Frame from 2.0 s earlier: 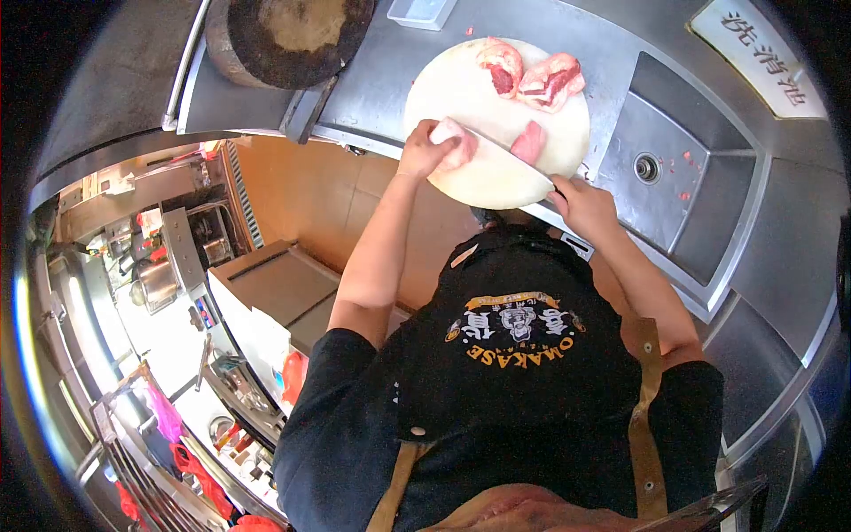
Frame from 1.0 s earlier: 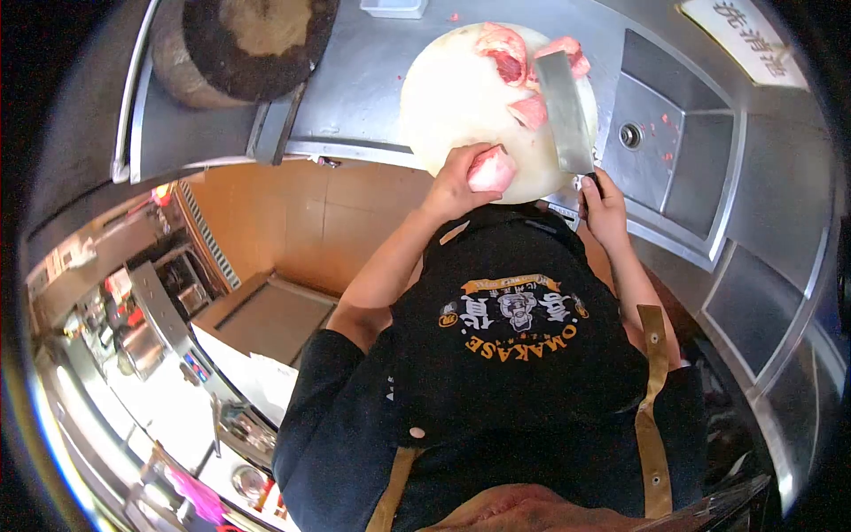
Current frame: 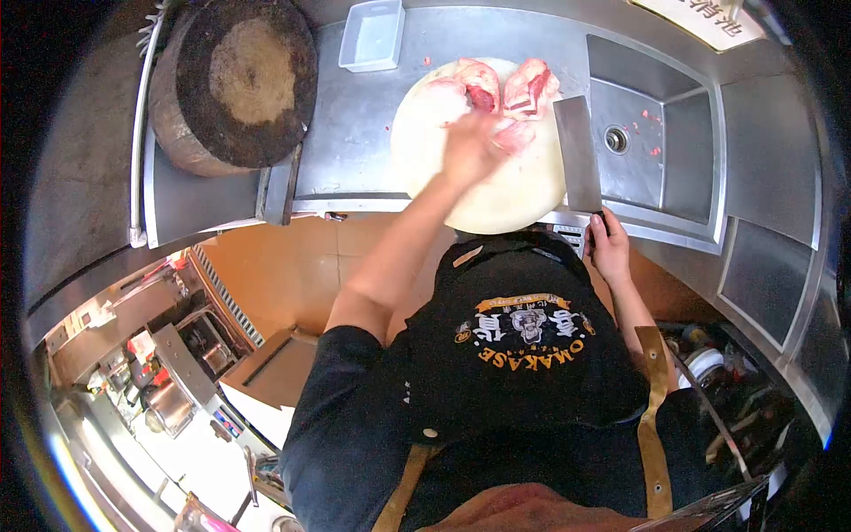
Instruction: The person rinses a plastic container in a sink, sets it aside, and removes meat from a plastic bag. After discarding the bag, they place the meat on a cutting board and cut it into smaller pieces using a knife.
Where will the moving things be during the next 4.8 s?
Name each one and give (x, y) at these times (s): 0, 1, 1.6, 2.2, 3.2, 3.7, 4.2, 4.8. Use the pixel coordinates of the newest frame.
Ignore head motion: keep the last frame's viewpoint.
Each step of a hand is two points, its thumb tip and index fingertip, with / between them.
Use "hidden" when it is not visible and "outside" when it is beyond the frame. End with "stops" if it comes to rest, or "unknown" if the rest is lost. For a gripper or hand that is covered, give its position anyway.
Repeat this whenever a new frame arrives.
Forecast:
steel cleaver with black handle: (580, 162) (596, 161) (550, 192) (505, 152) (497, 161) (522, 180) (490, 167) (485, 157)
red marbled pork chunk: (477, 85) (476, 89) (459, 65) (456, 176) (479, 189) (481, 187) (487, 193) (488, 186)
left hand: (506, 143)/(502, 119) (493, 102)/(467, 85) (459, 66)/(454, 53) (441, 193)/(438, 176) (492, 197)/(468, 175) (492, 185)/(485, 173) stops
right hand: (592, 216)/(587, 206) (624, 204)/(618, 194) (604, 228)/(597, 213) (551, 180)/(544, 161) (541, 184)/(536, 177) (577, 198)/(566, 187) (545, 185)/(535, 177) (530, 171)/(521, 164)

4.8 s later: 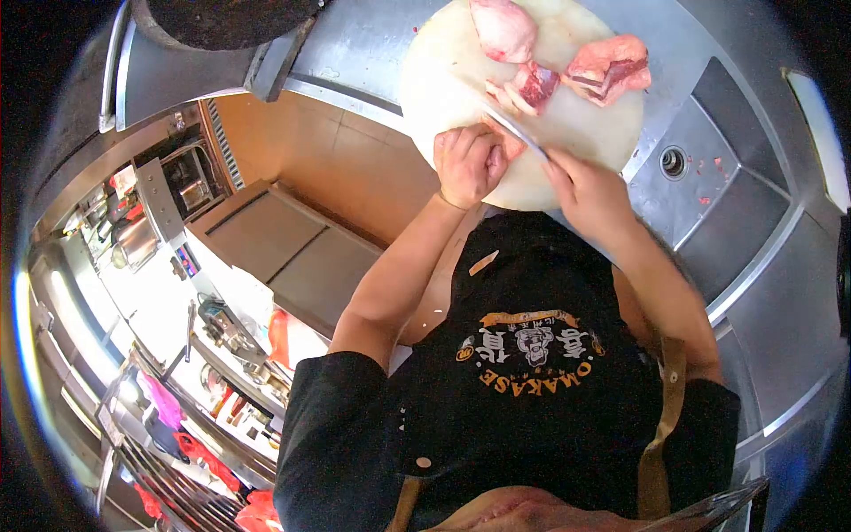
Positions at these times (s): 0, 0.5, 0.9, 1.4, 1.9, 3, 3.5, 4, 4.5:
steel cleaver with black handle: (505, 122) (518, 152) (465, 83) (496, 135) (477, 71) (497, 104) (495, 137) (453, 84) (520, 166)
right hand: (550, 169)/(546, 152) (566, 207)/(564, 189) (513, 124)/(509, 109) (552, 193)/(548, 174) (520, 112)/(520, 99) (544, 159)/(542, 142) (549, 200)/(545, 181) (500, 124)/(501, 114) (569, 229)/(570, 208)

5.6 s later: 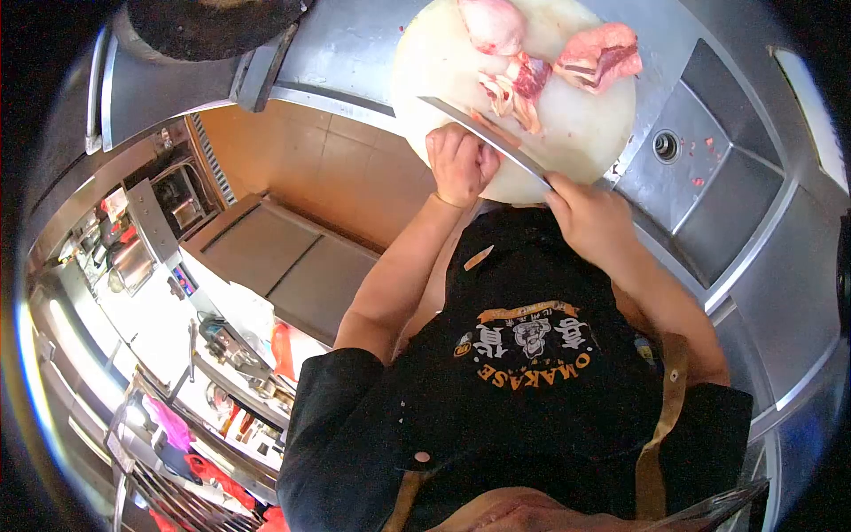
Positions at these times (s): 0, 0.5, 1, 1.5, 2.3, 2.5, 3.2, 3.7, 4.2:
steel cleaver with black handle: (496, 141) (443, 86) (500, 149) (442, 89) (526, 169) (443, 95) (486, 145) (465, 77) (475, 138)
right hand: (551, 202)/(550, 181) (494, 121)/(493, 103) (553, 205)/(552, 183) (496, 123)/(493, 105) (570, 227)/(572, 209) (490, 130)/(492, 120) (540, 206)/(541, 186) (509, 121)/(508, 103) (531, 199)/(532, 179)

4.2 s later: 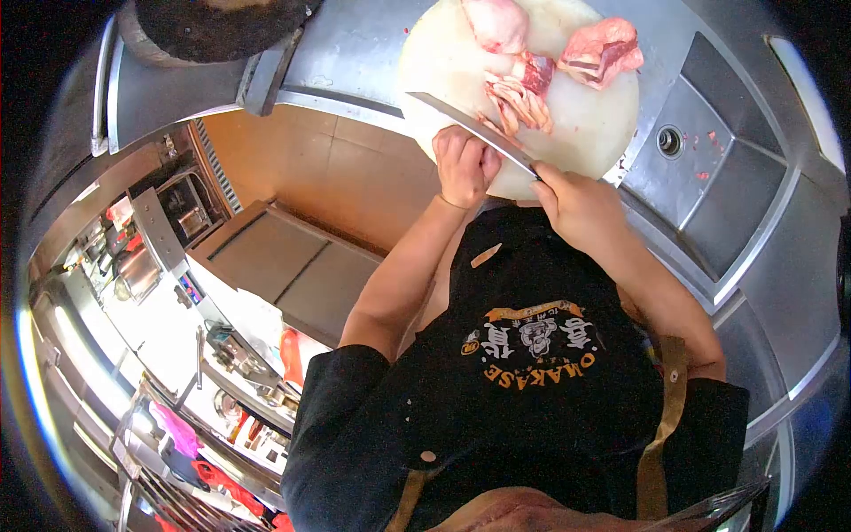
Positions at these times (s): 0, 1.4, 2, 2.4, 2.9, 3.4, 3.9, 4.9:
steel cleaver with black handle: (484, 134) (459, 109) (521, 169) (513, 156) (498, 142) (486, 142) (466, 81) (494, 138)
right hand: (541, 193)/(542, 174) (510, 153)/(513, 140) (568, 229)/(573, 210) (557, 211)/(560, 196) (550, 199)/(554, 175) (543, 203)/(547, 187) (511, 121)/(516, 106) (541, 198)/(548, 189)

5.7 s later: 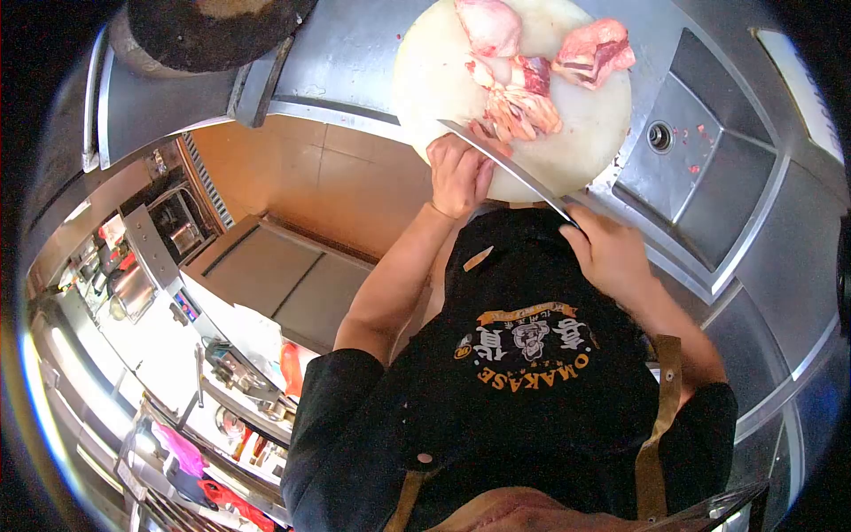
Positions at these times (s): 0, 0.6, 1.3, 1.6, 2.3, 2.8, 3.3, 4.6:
steel cleaver with black handle: (515, 170) (485, 136) (486, 149) (512, 165) (506, 167) (464, 121) (512, 175) (468, 144)
right hand: (566, 231)/(570, 209) (532, 187)/(535, 170) (538, 205)/(545, 190) (555, 216)/(559, 204) (554, 227)/(561, 209) (507, 163)/(514, 149) (562, 234)/(572, 223) (523, 199)/(533, 186)

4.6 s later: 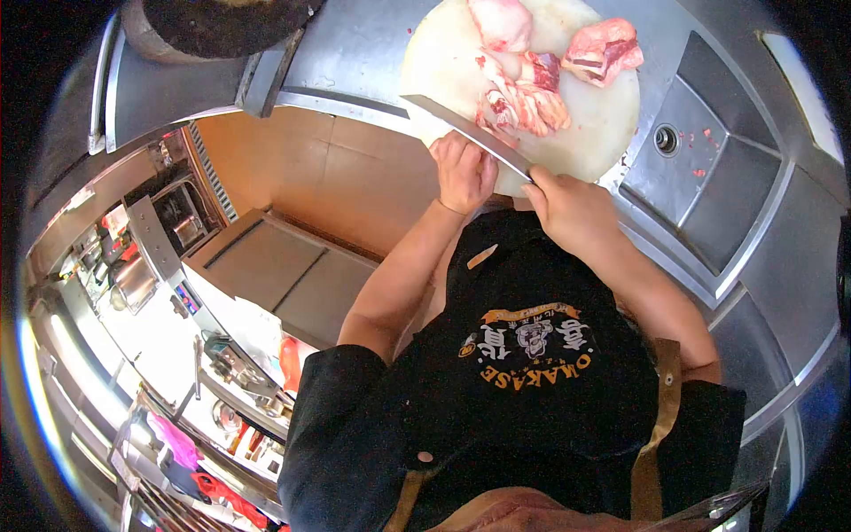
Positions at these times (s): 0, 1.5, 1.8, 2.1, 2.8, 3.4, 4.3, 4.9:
steel cleaver with black handle: (477, 136) (458, 103) (499, 150) (483, 141) (495, 115) (509, 156) (501, 155) (475, 95)
right hand: (531, 192)/(542, 180) (500, 138)/(513, 135) (550, 203)/(560, 188) (534, 200)/(545, 187) (534, 164)/(543, 147) (555, 212)/(565, 204) (548, 211)/(561, 202) (512, 131)/(525, 125)

